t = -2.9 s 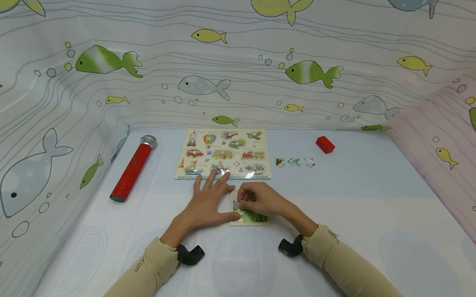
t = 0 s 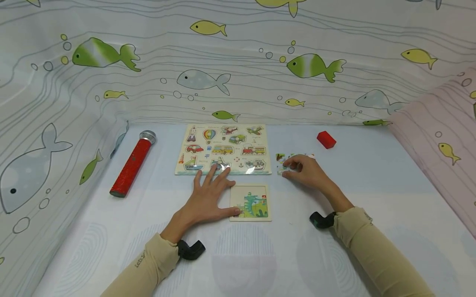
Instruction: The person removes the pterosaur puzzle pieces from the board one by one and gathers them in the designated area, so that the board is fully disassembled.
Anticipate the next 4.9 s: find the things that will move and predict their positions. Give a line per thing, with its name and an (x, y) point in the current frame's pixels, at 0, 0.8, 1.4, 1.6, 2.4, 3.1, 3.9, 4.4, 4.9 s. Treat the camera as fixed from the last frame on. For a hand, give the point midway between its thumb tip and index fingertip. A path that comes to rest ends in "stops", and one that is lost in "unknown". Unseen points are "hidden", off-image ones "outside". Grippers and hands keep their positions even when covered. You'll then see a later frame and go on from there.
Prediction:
teal jigsaw piece with four tabs: (251, 200) (251, 200) (251, 200) (251, 200) (251, 200) (251, 198) (256, 194) (280, 177) (296, 173)
right hand: (281, 171) (254, 190) (246, 200) (246, 201) (247, 200) (247, 198) (253, 190) (278, 173) (294, 166)

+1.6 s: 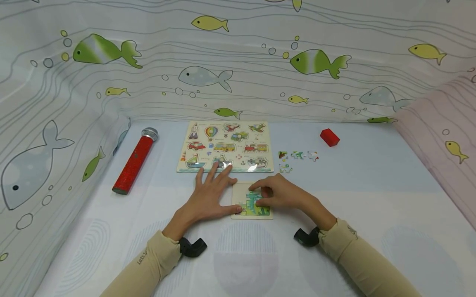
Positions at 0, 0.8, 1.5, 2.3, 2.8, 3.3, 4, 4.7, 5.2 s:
teal jigsaw piece with four tabs: (252, 199) (253, 198) (253, 197) (258, 193) (283, 176) (299, 171) (300, 169) stops
right hand: (248, 199) (249, 198) (249, 196) (255, 189) (280, 171) (296, 165) (298, 169) (297, 170) (299, 166)

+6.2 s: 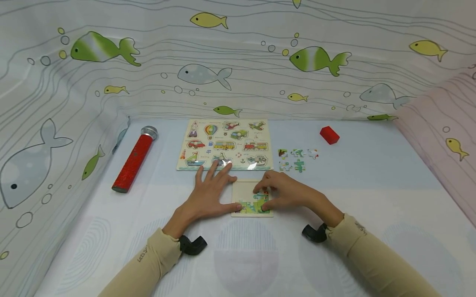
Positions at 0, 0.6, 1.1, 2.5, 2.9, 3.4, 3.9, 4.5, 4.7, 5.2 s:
blue-green jigsaw piece with red spot: (262, 196) (262, 197) (261, 197) (277, 186) (300, 177) (315, 170) stops
right hand: (254, 203) (256, 202) (256, 199) (273, 187) (298, 178) (313, 172) (311, 169) (313, 169) (312, 166) (291, 169)

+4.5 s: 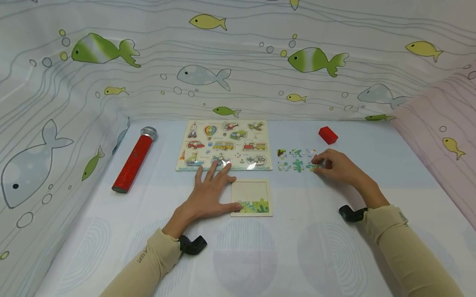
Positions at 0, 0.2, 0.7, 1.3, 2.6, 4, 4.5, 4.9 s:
green jigsaw piece with dark corner: (242, 208) (242, 208) (242, 208) (242, 208) (241, 206) (240, 206) (260, 196) (281, 185)
right hand: (311, 168) (311, 165) (290, 169) (250, 194) (238, 205) (238, 202) (258, 192) (278, 182)

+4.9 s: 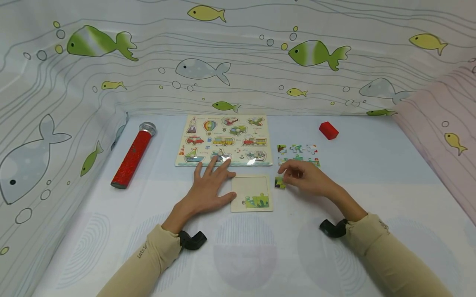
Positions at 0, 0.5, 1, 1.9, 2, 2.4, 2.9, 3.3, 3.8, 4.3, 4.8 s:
right hand: (278, 178) (284, 176) (283, 183) (283, 179) (283, 179) (283, 178) (281, 176) (265, 185) (250, 204) stops

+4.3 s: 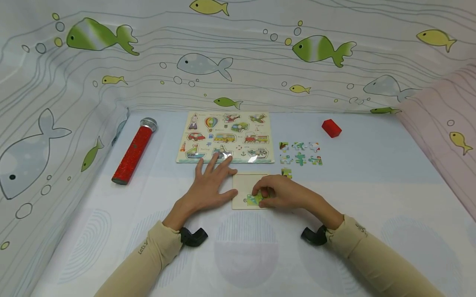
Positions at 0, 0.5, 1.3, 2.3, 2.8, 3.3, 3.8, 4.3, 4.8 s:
lime and teal jigsaw piece: (253, 200) (253, 200) (253, 199) (253, 199) (252, 198) (276, 188) (299, 179) (301, 177) (302, 177)
right hand: (253, 203) (253, 202) (247, 201) (248, 199) (249, 197) (274, 186) (296, 178) (300, 174) (302, 179)

